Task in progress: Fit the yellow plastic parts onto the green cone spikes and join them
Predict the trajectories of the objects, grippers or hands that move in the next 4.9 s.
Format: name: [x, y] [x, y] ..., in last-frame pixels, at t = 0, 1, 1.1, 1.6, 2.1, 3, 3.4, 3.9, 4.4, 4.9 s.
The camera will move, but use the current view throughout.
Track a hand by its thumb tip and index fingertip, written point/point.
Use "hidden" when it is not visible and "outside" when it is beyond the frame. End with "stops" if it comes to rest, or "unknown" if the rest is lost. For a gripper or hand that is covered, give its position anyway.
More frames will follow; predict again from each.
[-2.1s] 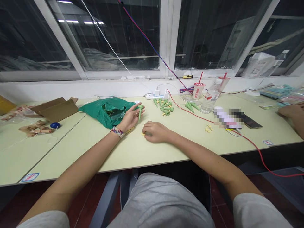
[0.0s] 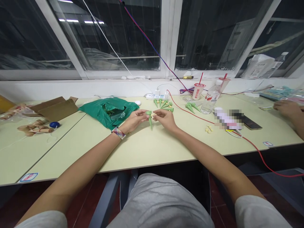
small yellow plastic part: [152, 115] [154, 116] [152, 115] [150, 114] [151, 115] [152, 119] [152, 120] stops
small yellow plastic part: [208, 130] [208, 130] [208, 130] hidden hidden [158, 117] [156, 117] stops
left hand: [150, 116]/[150, 112] [151, 117]/[148, 114] [150, 116]/[148, 112] [148, 113]/[146, 110] [149, 114]/[147, 111] [153, 118]/[152, 113] [153, 118]/[152, 114] [155, 120]/[154, 115] stops
right hand: [153, 115]/[154, 114] [151, 117]/[154, 116] [150, 116]/[153, 115] [200, 124]/[198, 123] [202, 124]/[200, 123] [160, 118]/[158, 119] [159, 119]/[158, 120] [157, 119]/[157, 122] stops

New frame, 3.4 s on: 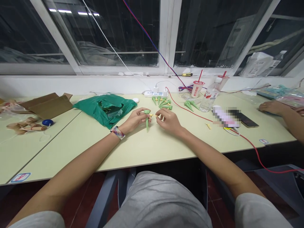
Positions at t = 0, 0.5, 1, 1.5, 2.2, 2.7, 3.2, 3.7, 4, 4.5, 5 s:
left hand: [151, 116]/[151, 112] [154, 118]/[152, 113] [153, 118]/[153, 113] [152, 119]/[153, 114] [154, 120]/[154, 116] [155, 118]/[153, 113] [155, 117]/[153, 118] [156, 118]/[154, 113] [156, 118]/[154, 115] [155, 118]/[154, 115] [157, 119]/[153, 112]

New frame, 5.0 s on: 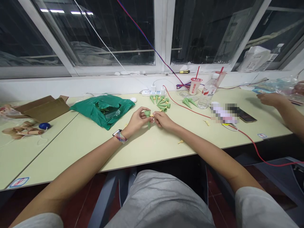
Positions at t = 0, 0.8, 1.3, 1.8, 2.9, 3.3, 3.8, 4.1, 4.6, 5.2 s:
green cone spike: [148, 118] [149, 118] [151, 117] [152, 117] [158, 116] [155, 114] [155, 111] stops
green cone spike: hidden hidden hidden hidden hidden hidden hidden hidden [186, 102] [160, 103]
left hand: [154, 118]/[150, 111] [153, 116]/[153, 113] [151, 115]/[154, 112] [152, 116]/[154, 115] [144, 113]/[146, 106] [140, 110]/[141, 106] [142, 112]/[143, 107] [142, 112]/[143, 108] [142, 112]/[143, 109] [143, 107]/[144, 106]
right hand: [152, 113]/[155, 119] [153, 112]/[157, 118] [152, 114]/[155, 113] [151, 116]/[154, 115] [157, 119]/[160, 114] [158, 117]/[156, 115] [157, 113]/[156, 111] [157, 113]/[156, 107] [188, 105]/[188, 102] [163, 105]/[163, 102]

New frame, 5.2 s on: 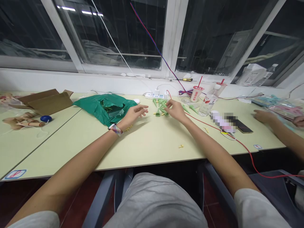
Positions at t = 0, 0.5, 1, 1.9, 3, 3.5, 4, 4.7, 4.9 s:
green cone spike: [164, 106] [135, 105] [127, 106] [136, 110] [150, 115] [153, 117] [155, 116] [150, 116] [149, 116]
small yellow plastic part: hidden [130, 127] [130, 129] [153, 119] [153, 112] [156, 114] [158, 115] [154, 116] [152, 116]
small yellow plastic part: [181, 146] [181, 146] [181, 146] [181, 146] [181, 146] [181, 146] [181, 146] [181, 144] [173, 129]
left hand: [148, 109]/[149, 108] [134, 101]/[133, 103] [126, 100]/[130, 100] [137, 104]/[141, 103] [149, 114]/[151, 111] [153, 116]/[150, 115] [155, 116]/[154, 112] [152, 113]/[151, 110] [154, 116]/[150, 111]
right hand: [166, 109]/[167, 106] [137, 115]/[142, 117] [132, 131]/[129, 132] [152, 123]/[152, 120] [155, 112]/[153, 114] [155, 116]/[157, 115] [156, 117]/[159, 115] [184, 145]/[181, 144] [174, 131]/[173, 131]

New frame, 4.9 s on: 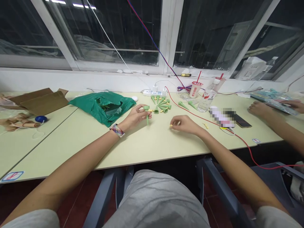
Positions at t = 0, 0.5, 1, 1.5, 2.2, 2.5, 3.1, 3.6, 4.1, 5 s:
small yellow plastic part: [171, 125] [154, 112] [154, 112] [152, 113] [152, 112] [152, 113] [153, 113] [153, 113] [153, 112] hidden
left hand: [152, 113]/[148, 108] [151, 112]/[146, 108] [151, 114]/[147, 110] [152, 115]/[149, 112] [152, 115]/[149, 111] [152, 116]/[149, 112] [153, 115]/[149, 111] [153, 115]/[150, 112] stops
right hand: [173, 127]/[172, 127] [156, 114]/[155, 114] [156, 114]/[156, 114] [153, 116]/[153, 116] [153, 114]/[154, 115] [153, 114]/[154, 116] [154, 111]/[156, 117] [153, 112]/[154, 115] [153, 113]/[155, 119] [153, 113]/[155, 118]

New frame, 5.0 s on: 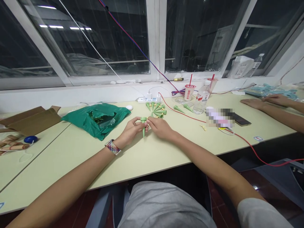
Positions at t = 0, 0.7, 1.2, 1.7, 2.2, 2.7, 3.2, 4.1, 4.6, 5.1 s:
green cone spike: [143, 124] [142, 124] [143, 123] [144, 124] [144, 124] [145, 123] [144, 126] [145, 117] [148, 116] [145, 116]
green cone spike: [178, 109] [178, 109] [178, 109] [178, 109] [178, 109] [178, 109] [178, 109] [177, 108] [177, 108] [173, 104]
small yellow plastic part: hidden hidden [146, 121] [146, 123] [146, 125] [146, 127] hidden hidden hidden hidden
left hand: [149, 124]/[146, 122] [148, 124]/[145, 119] [148, 124]/[145, 118] [149, 125]/[146, 118] [149, 126]/[146, 119] [146, 126]/[149, 124] [145, 126]/[145, 126] [142, 119]/[146, 117] [145, 117]/[149, 115] [142, 111]/[144, 111]
right hand: [147, 121]/[150, 126] [147, 121]/[149, 126] [147, 119]/[151, 125] [147, 121]/[150, 126] [147, 121]/[148, 127] [149, 125]/[143, 121] [145, 131]/[146, 128] [180, 109]/[179, 107] [182, 110]/[180, 109] [178, 108]/[175, 105]

